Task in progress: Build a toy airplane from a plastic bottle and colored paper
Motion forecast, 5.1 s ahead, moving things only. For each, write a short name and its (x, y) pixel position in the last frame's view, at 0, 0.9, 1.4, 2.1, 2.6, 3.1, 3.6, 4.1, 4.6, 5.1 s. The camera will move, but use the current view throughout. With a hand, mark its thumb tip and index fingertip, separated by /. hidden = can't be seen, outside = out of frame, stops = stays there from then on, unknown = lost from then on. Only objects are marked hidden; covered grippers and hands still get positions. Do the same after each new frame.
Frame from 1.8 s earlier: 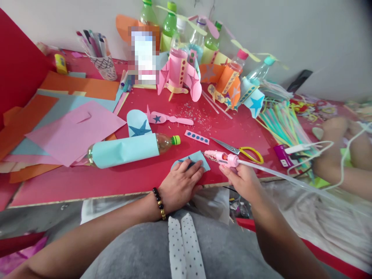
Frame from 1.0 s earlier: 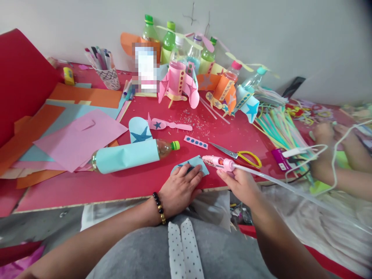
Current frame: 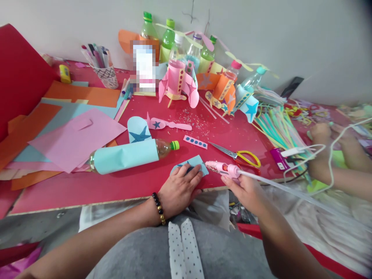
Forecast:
pink hot glue gun: (226, 170) (230, 178) (233, 181) (236, 149) (228, 138) (225, 140) (225, 143) stops
light blue paper wing with star: (192, 166) (192, 166) (192, 167) (190, 168) (186, 170) (184, 181) (185, 178) (200, 174) (174, 153) (155, 198)
green plastic bottle wrapped in light blue paper: (131, 155) (131, 155) (131, 155) (131, 155) (131, 155) (131, 155) (131, 155) (138, 156) (134, 167) (131, 170)
left hand: (201, 189)/(204, 174) (201, 189)/(203, 174) (201, 190)/(204, 174) (200, 190)/(203, 175) (187, 191)/(191, 174) (172, 196)/(184, 185) (178, 194)/(185, 183) (129, 166)/(130, 148) (126, 183)/(125, 174) (131, 187)/(117, 177)
right hand: (224, 178)/(218, 169) (228, 185)/(220, 172) (231, 188)/(221, 174) (238, 154)/(236, 157) (228, 146)/(230, 149) (228, 144)/(230, 146) (200, 180)/(193, 178) (207, 168)/(203, 170) (173, 167)/(175, 163) (162, 179)/(157, 184)

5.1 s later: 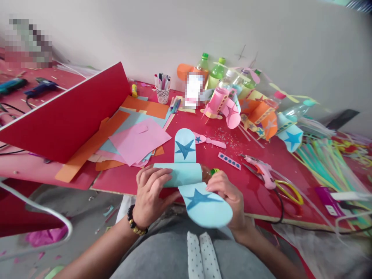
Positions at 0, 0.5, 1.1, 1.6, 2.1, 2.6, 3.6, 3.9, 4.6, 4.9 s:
light blue paper wing with star: (205, 205) (198, 213) (194, 209) (192, 207) (194, 205) (193, 206) (194, 212) (195, 210) (193, 197) (193, 206)
right hand: (210, 190)/(208, 193) (207, 197)/(204, 198) (204, 198)/(201, 199) (204, 196)/(201, 198) (205, 196)/(202, 198) (204, 196)/(200, 197) (205, 192)/(200, 192) (205, 190)/(201, 188) (203, 183)/(195, 167) (203, 183)/(195, 167)

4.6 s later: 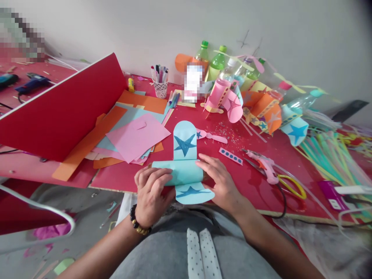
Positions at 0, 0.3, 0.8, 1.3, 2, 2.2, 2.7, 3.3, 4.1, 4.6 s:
light blue paper wing with star: (193, 194) (194, 203) (193, 205) (191, 203) (189, 182) (189, 187) (188, 183) (188, 186) (185, 208) (185, 201)
left hand: (174, 183)/(173, 178) (175, 184)/(173, 178) (174, 183)/(172, 176) (174, 180)/(177, 161) (176, 181)/(177, 162) (172, 180)/(178, 162) (177, 181)/(178, 162) (178, 180)/(180, 160) (174, 194)/(190, 195) (180, 185)/(188, 163)

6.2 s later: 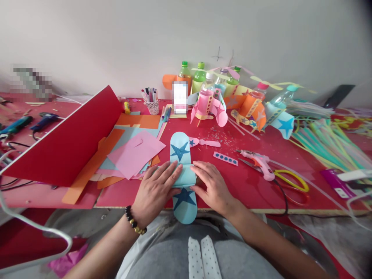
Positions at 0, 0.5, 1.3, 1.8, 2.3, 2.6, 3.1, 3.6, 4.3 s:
light blue paper wing with star: (185, 203) (182, 202) (180, 208) (211, 167) (218, 145) (218, 140) (203, 139) (210, 143) (210, 149)
green plastic bottle wrapped in light blue paper: (181, 176) (182, 176) (178, 176) (187, 147) (189, 137) (188, 137) (186, 139) stops
left hand: (179, 188)/(184, 167) (179, 185)/(184, 166) (173, 193)/(172, 165) (156, 138)/(149, 125) (156, 133)/(160, 134) (157, 136)/(161, 138) (148, 136)/(151, 133) (146, 134)/(149, 138) (155, 134)/(155, 138)
right hand: (193, 184)/(189, 168) (192, 184)/(189, 168) (206, 173)/(202, 165) (209, 128)/(201, 116) (198, 114)/(185, 100) (198, 119)/(191, 100) (206, 138)/(202, 127) (212, 137)/(208, 136) (210, 138)/(208, 138)

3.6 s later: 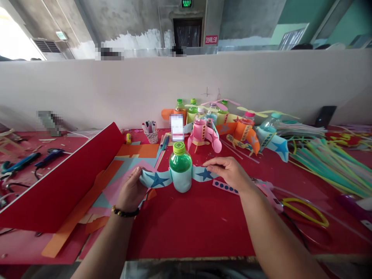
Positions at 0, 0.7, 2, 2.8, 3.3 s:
left hand: (142, 168)/(145, 171) (151, 167)/(151, 171) (150, 164)/(158, 171) (150, 167)/(154, 166) (143, 160)/(153, 163)
right hand: (207, 168)/(203, 166) (205, 168)/(203, 168) (202, 168)/(201, 166) (204, 166)/(203, 163) (211, 161)/(207, 162)

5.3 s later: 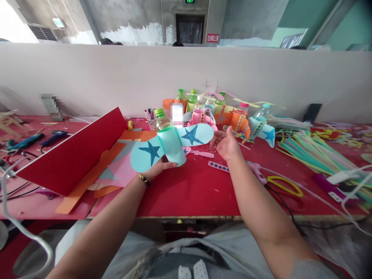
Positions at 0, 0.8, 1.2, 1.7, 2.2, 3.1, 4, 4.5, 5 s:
pink hot glue gun: (255, 169) (255, 169) (255, 169) (255, 169) (255, 169) (255, 169) (255, 169) (255, 171) (261, 162)
light blue paper wing with star: (195, 135) (208, 170) (204, 197) (199, 192) (197, 186) (193, 180) (193, 180) (189, 172) (199, 181)
green plastic bottle wrapped in light blue paper: (171, 143) (178, 185) (175, 213) (170, 209) (170, 203) (170, 196) (170, 196) (170, 194) (175, 190)
pink paper tail piece with star: (187, 150) (187, 150) (182, 152) (183, 148) (195, 144) (196, 238) (180, 267) (159, 232) (166, 226)
left hand: (176, 164)/(177, 151) (172, 213)/(180, 198) (166, 242)/(176, 213) (163, 250)/(166, 205) (168, 241)/(160, 204) (155, 231)/(157, 204) (177, 254)/(173, 251) (154, 228)/(157, 212) (161, 215)/(163, 212)
right hand: (231, 125)/(214, 134) (226, 127)/(214, 135) (191, 156)/(187, 152) (188, 155)/(182, 151) (200, 147)/(197, 142) (204, 240)/(201, 226) (193, 257)/(179, 234) (256, 176)/(259, 171) (266, 174)/(264, 175)

